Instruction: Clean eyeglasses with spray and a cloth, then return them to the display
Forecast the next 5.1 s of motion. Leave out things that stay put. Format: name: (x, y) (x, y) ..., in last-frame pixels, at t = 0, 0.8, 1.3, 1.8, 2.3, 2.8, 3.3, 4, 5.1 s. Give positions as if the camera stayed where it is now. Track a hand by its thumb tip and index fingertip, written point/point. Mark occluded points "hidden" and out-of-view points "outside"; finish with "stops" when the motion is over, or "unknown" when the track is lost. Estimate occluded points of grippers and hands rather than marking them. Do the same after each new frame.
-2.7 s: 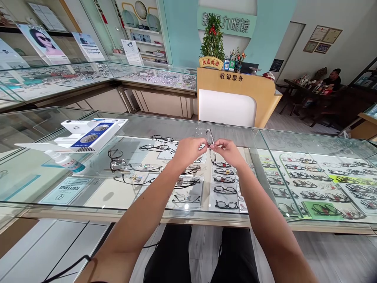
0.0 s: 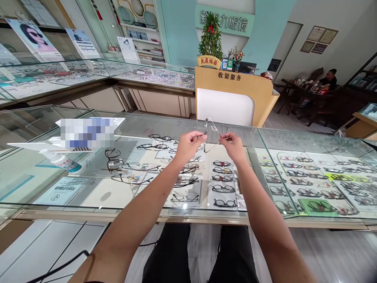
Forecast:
thin-framed eyeglasses: (211, 133) (203, 130) (211, 137) (211, 135) (222, 133) (228, 131) (229, 130) (226, 130) (211, 140)
small white spray bottle: (62, 162) (62, 162) (62, 162) (62, 162) (62, 162) (27, 170) (58, 158) (192, 131) (196, 138)
left hand: (208, 136)/(205, 139) (201, 132)/(200, 134) (208, 139)/(206, 143) (210, 138)/(209, 140) (174, 135)/(178, 138) (51, 162)/(33, 160) (80, 156)/(74, 155) (180, 109)/(194, 140) (197, 125)/(198, 147)
right hand: (219, 139)/(221, 139) (213, 140)/(210, 134) (222, 135)/(222, 125) (206, 145)/(205, 141) (216, 139)/(213, 140) (220, 138)/(217, 140) (223, 139)/(220, 138) (224, 134)/(218, 137) (212, 140)/(207, 146)

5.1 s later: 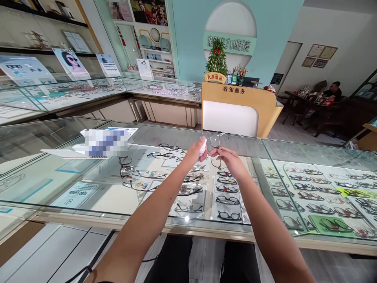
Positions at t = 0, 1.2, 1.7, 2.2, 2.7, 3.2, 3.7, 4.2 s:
thin-framed eyeglasses: (216, 150) (227, 142) (234, 140) (231, 140) (232, 140) (237, 139) (249, 137) (248, 136)
small white spray bottle: (203, 148) (209, 152) (136, 141) (67, 167) (68, 166) (75, 169) stops
left hand: (204, 136)/(204, 156) (209, 140)/(210, 159) (137, 132)/(142, 139) (74, 158)/(72, 162) (87, 165)/(81, 170) (86, 167)/(63, 167) (209, 170)/(209, 170) (248, 199)/(246, 200)
right hand: (218, 150)/(213, 156) (229, 142)/(222, 145) (237, 142)/(235, 144) (230, 146)/(230, 147) (232, 144)/(229, 143) (238, 138)/(236, 144) (253, 136)/(247, 137) (251, 135)/(246, 137)

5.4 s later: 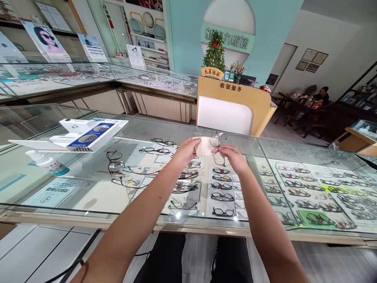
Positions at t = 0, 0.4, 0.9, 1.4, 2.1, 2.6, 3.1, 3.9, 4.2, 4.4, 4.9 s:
thin-framed eyeglasses: (217, 149) (216, 148) (214, 150) (211, 152) (210, 153) (211, 153) (210, 150) (213, 150) (221, 142) (220, 142) (217, 141)
beige cleaning cloth: (204, 146) (206, 143) (211, 141) (209, 144) (207, 145) (208, 143) (205, 142) (208, 143) (208, 150) (211, 153) (214, 152)
left hand: (204, 139)/(201, 141) (206, 138)/(201, 140) (209, 141)/(207, 139) (213, 144)/(212, 148) (208, 136)/(211, 147) (215, 146)/(210, 146) (207, 137)/(210, 141) (206, 135)/(211, 140) (212, 142)/(213, 150) (216, 145)/(215, 154) (215, 145)/(215, 156)
right hand: (219, 148)/(214, 154) (218, 147)/(213, 153) (215, 149)/(211, 156) (213, 150)/(209, 158) (210, 151)/(206, 160) (211, 150)/(207, 158) (214, 150)/(210, 152) (214, 149)/(210, 154) (225, 142)/(219, 145) (223, 142)/(215, 145) (219, 143)/(212, 147)

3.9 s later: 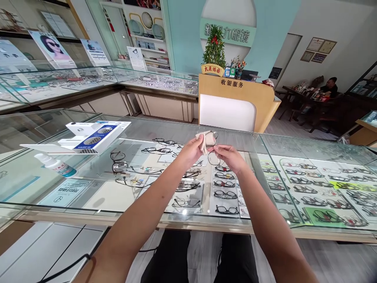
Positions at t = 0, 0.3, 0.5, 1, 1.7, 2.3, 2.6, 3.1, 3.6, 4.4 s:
thin-framed eyeglasses: (213, 148) (221, 139) (220, 139) (217, 139) (215, 139) (217, 139) (216, 139) (217, 139) (215, 137) (220, 138)
beige cleaning cloth: (207, 141) (207, 149) (210, 151) (213, 150) (213, 151) (212, 149) stops
left hand: (205, 133)/(211, 138) (212, 140)/(213, 147) (215, 143)/(215, 152) (215, 143)/(216, 153) (220, 147)/(217, 155) (220, 155)/(219, 151) (221, 150)/(217, 151) (218, 145)/(216, 152) (219, 146)/(217, 150) (218, 146)/(217, 148)
right hand: (214, 147)/(210, 152) (224, 139)/(219, 142) (222, 139)/(215, 142) (219, 140)/(212, 144) (217, 141)/(209, 143) (219, 139)/(212, 140) (218, 140)/(212, 140) (219, 139)/(213, 140) (217, 140)/(211, 139) (221, 139)/(216, 139)

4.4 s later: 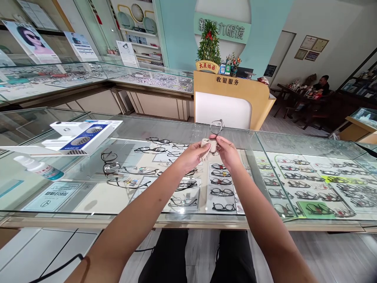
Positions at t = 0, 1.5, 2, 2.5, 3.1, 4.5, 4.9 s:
thin-framed eyeglasses: (215, 136) (213, 136) (214, 136) (237, 128) (233, 128) (209, 134) (210, 94)
beige cleaning cloth: (208, 146) (208, 146) (208, 146) (216, 156) (234, 179) stops
left hand: (213, 144)/(212, 147) (215, 145)/(213, 146) (210, 139)/(212, 147) (220, 154)/(218, 151) (218, 150)/(218, 149) (205, 139)/(193, 128) (204, 105)/(185, 88)
right hand: (216, 137)/(211, 138) (215, 138)/(210, 141) (216, 137)/(213, 141) (239, 128)/(234, 128) (237, 128)/(231, 130) (227, 136)/(224, 132) (222, 112)/(235, 94)

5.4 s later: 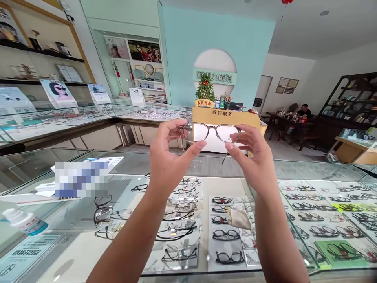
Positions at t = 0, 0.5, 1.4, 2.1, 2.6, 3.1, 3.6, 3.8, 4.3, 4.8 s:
left hand: (204, 142)/(187, 124) (208, 144)/(191, 125) (205, 140)/(189, 127) (206, 141)/(189, 127) (207, 143)/(189, 127) (207, 142)/(190, 129) (207, 142)/(190, 129) stops
right hand: (226, 145)/(234, 128) (228, 146)/(231, 130) (231, 144)/(242, 133) (232, 144)/(241, 131) (234, 145)/(240, 131) stops

